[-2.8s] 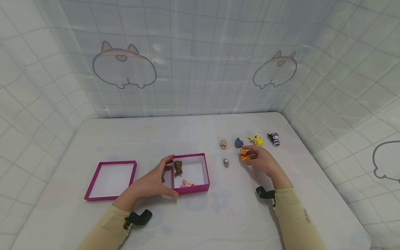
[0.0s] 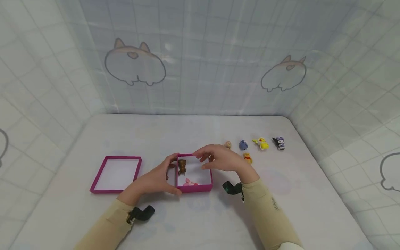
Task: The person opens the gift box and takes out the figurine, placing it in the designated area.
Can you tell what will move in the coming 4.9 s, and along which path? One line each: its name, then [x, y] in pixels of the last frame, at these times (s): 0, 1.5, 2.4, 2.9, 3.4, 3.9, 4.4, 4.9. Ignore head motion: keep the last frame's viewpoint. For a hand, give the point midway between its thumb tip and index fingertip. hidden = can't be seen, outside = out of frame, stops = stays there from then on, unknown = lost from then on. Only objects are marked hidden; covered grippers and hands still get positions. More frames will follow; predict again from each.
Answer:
pink Piglet figurine: [190, 183] hidden [188, 180] [191, 177] [191, 167] [202, 159] [217, 156] [237, 154]
right hand: [192, 162] [183, 185] [182, 183] [185, 181] [183, 170] [193, 161] [208, 157] [228, 154]

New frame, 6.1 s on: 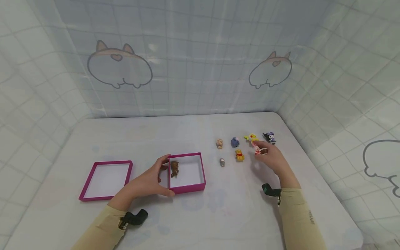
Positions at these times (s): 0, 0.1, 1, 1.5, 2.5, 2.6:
right hand: [250, 150] [250, 151] [251, 157] [253, 153] [245, 139] [238, 137]

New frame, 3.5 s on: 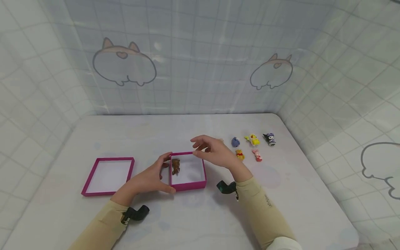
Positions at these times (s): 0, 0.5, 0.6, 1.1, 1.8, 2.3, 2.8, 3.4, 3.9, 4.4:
right hand: [186, 148] [176, 156] [175, 158] [171, 166] [171, 172] [171, 175] [171, 167] [172, 170] [173, 168] [171, 171]

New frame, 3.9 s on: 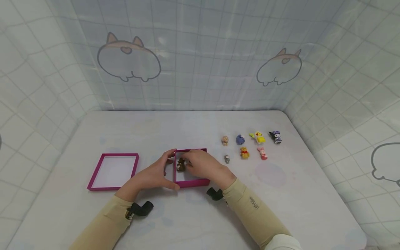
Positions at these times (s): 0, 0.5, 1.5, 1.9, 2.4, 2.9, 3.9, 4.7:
brown animal figurine: [181, 165] [179, 164] [190, 158] [201, 151] [232, 143] [263, 144] [282, 150] [282, 153]
right hand: [177, 165] [174, 169] [182, 162] [194, 154] [224, 145] [256, 145] [276, 150] [277, 153]

